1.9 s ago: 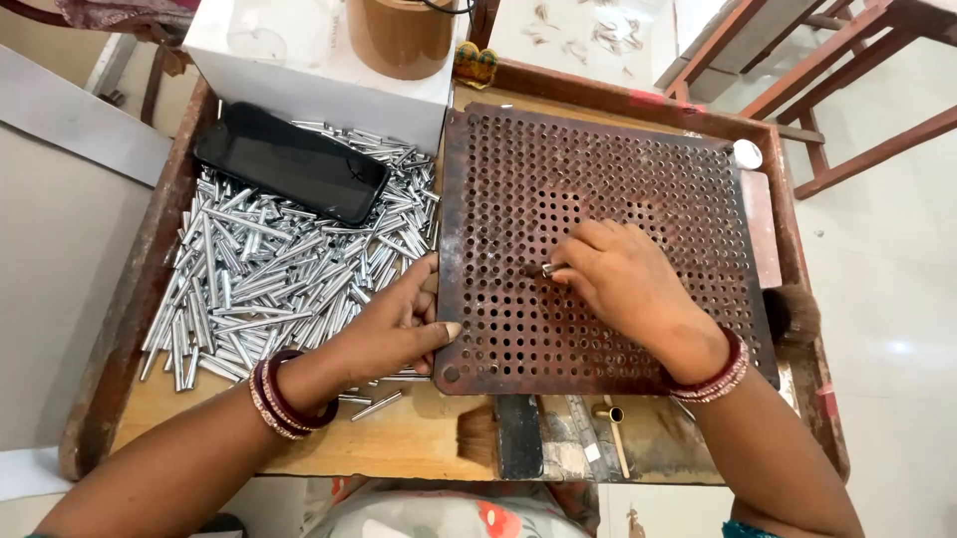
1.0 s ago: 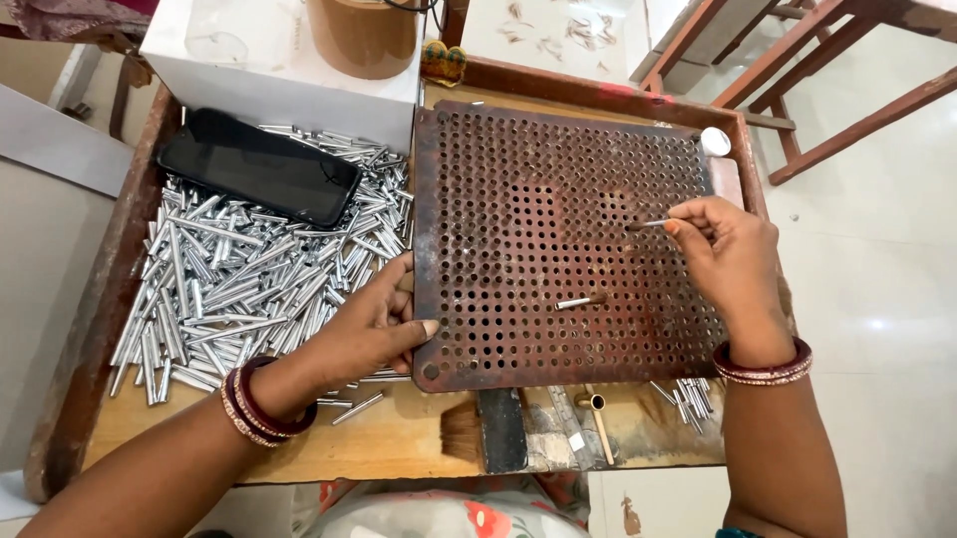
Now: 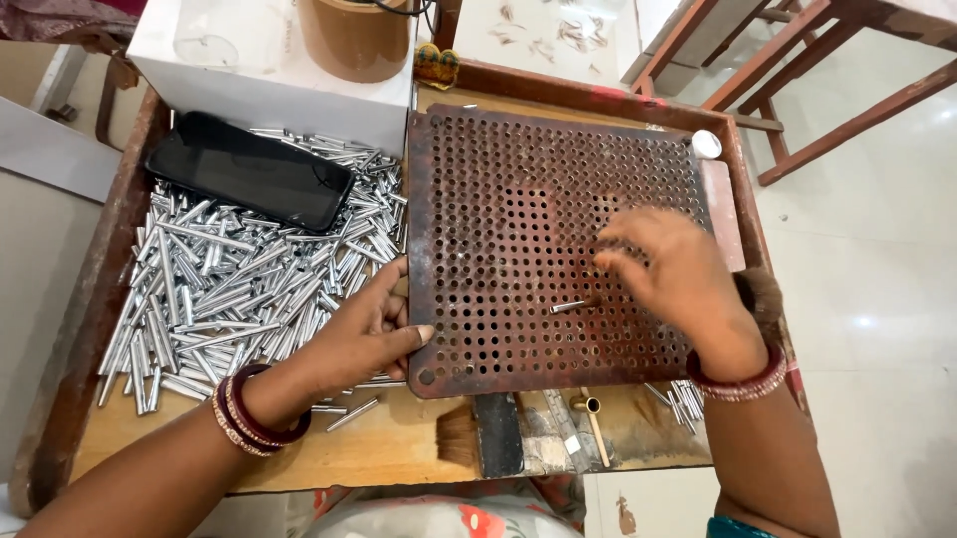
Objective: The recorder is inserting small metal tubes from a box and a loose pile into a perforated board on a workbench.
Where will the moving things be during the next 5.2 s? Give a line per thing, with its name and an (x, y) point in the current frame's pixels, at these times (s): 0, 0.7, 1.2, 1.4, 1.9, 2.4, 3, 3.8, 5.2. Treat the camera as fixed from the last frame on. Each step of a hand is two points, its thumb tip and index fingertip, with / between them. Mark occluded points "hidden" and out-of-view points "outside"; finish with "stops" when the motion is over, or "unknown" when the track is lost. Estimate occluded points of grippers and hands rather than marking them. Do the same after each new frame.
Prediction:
metal tube with bristles: (573, 305) (652, 223) (645, 229) hidden hidden hidden hidden hidden hidden
right hand: (596, 256)/(606, 235) (678, 219)/(678, 213) (668, 215)/(678, 227) (636, 209)/(660, 229) (708, 244)/(712, 226) (731, 404)/(740, 397) (681, 380)/(710, 369) (673, 377)/(705, 366) (525, 223)/(525, 163)

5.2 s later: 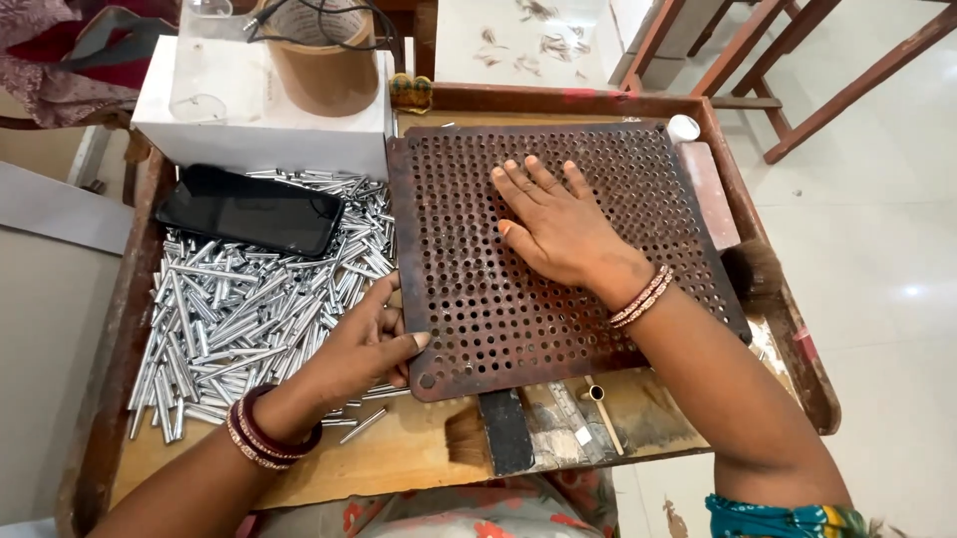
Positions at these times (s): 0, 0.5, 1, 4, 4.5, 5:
perforated brown board: (556, 254) (557, 252) (552, 254) hidden (555, 207) (555, 207)
left hand: (423, 339)/(412, 270) (421, 338)/(410, 270) (422, 342)/(411, 270) (202, 224)/(210, 215) unknown
right hand: (508, 227)/(502, 171) (515, 210)/(507, 168) (571, 142)/(574, 110) unknown

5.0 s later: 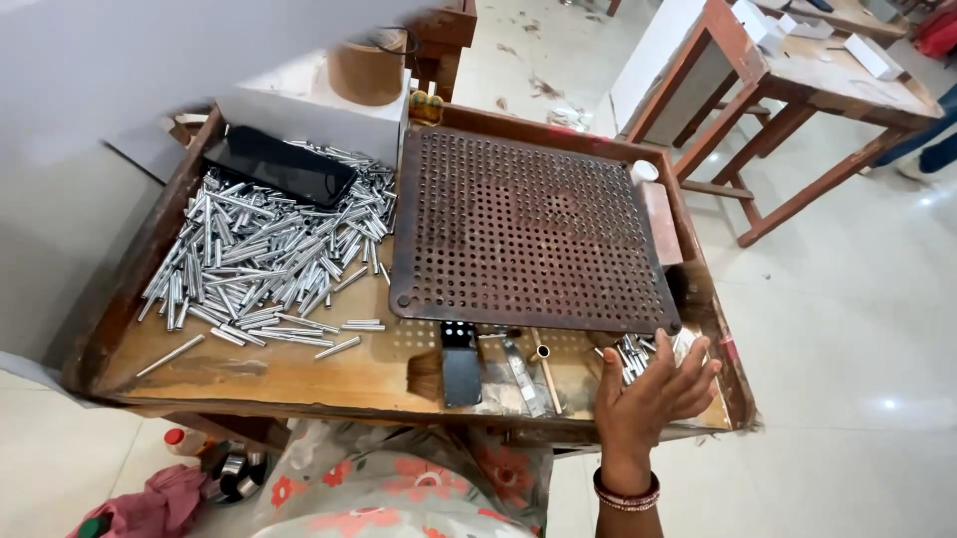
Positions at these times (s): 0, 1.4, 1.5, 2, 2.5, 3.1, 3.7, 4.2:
white tray of brush heads: hidden (531, 155) (529, 154) (553, 173) (517, 182) (500, 177) (500, 186) (508, 192)
right hand: (609, 352)/(665, 334) (523, 239)/(566, 162) (521, 246)/(561, 163) (584, 217)/(593, 176) (578, 205)/(591, 173) (578, 205)/(587, 180) (577, 209)/(588, 182) (574, 204)/(592, 174)

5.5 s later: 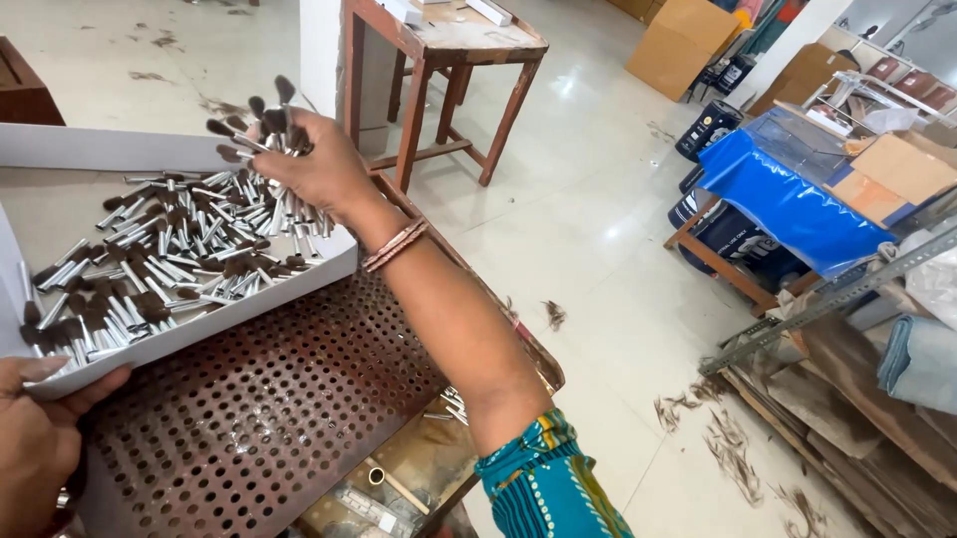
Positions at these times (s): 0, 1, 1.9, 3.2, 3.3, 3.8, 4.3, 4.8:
white tray of brush heads: (157, 251) (146, 247) (107, 272) (114, 281) (114, 281) stops
handful of bristled metal tubes: (265, 131) (270, 436) (275, 443) stops
metal tube with bristles: hidden hidden (340, 384) (330, 377) (332, 358) (324, 318) (308, 329) hidden
left hand: (49, 368)/(78, 361) (40, 360)/(44, 314) (5, 391)/outside (19, 391)/outside stops
right hand: (253, 165)/(254, 143) (286, 449)/(247, 419) (319, 309)/(314, 298) (349, 374)/(344, 364) (348, 367)/(345, 357) (334, 316)/(334, 311) (303, 315)/(322, 309) (214, 401)/(215, 383)

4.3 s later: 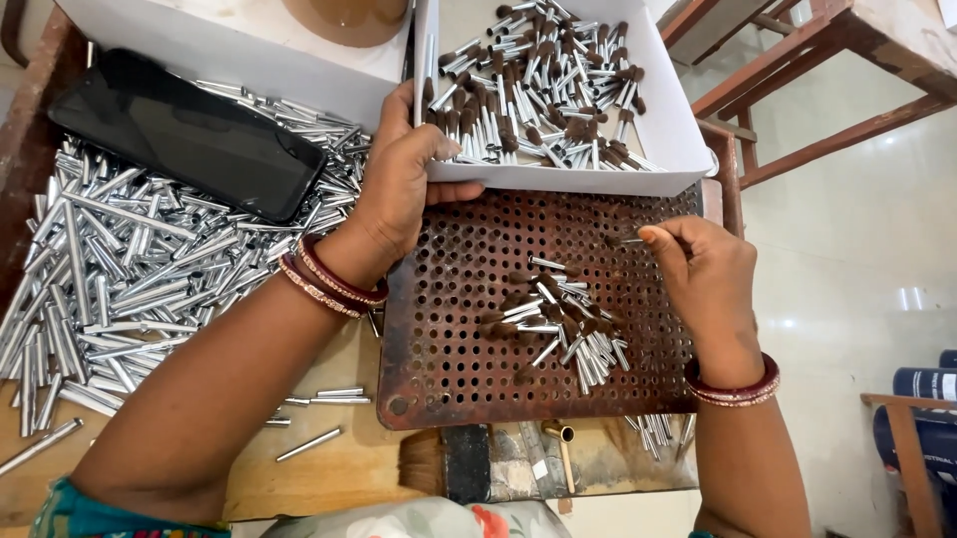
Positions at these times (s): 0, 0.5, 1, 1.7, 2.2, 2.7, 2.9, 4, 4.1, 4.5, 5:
metal tube with bristles: (544, 263) (537, 258) (657, 231) hidden hidden hidden hidden hidden hidden hidden hidden
metal tube with bristles: hidden hidden hidden hidden (584, 289) (653, 239) (642, 237) hidden hidden hidden hidden
metal tube with bristles: hidden hidden hidden hidden hidden hidden hidden (600, 265) (631, 231) (616, 210) hidden
right hand: (644, 228)/(658, 234) (551, 253)/(557, 238) (680, 234)/(682, 219) (619, 227)/(650, 238) (601, 295)/(603, 283) (674, 236)/(680, 230) (660, 228)/(680, 237) (617, 282)/(619, 276) (646, 245)/(646, 237) (636, 210)/(638, 203) (581, 212)/(620, 225)

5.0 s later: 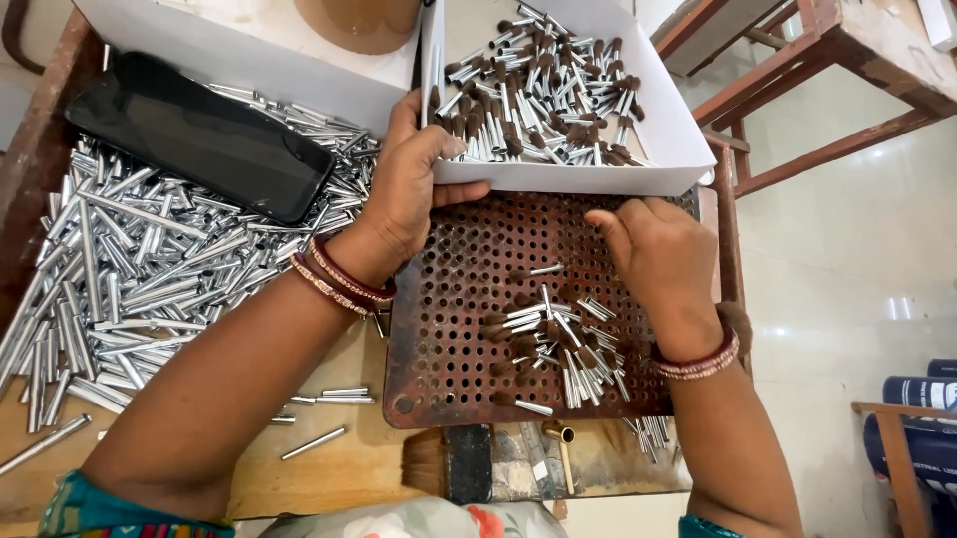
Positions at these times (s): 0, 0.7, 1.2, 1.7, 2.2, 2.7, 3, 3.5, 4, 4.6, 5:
metal tube with bristles: (540, 272) (624, 228) hidden hidden hidden hidden hidden hidden hidden hidden hidden
short metal tube: hidden hidden hidden (589, 305) (653, 299) hidden hidden hidden hidden hidden hidden
metal tube with bristles: hidden hidden hidden hidden (602, 308) (601, 308) (600, 307) (639, 233) hidden hidden hidden
right hand: (584, 223)/(622, 236) (644, 229)/(648, 223) (601, 211)/(644, 231) (606, 309)/(608, 295) (660, 313)/(664, 304) (555, 315)/(533, 280) (629, 318)/(628, 303) (660, 232)/(665, 227) (630, 212)/(658, 228) (609, 205)/(640, 227) (545, 304)/(547, 295)

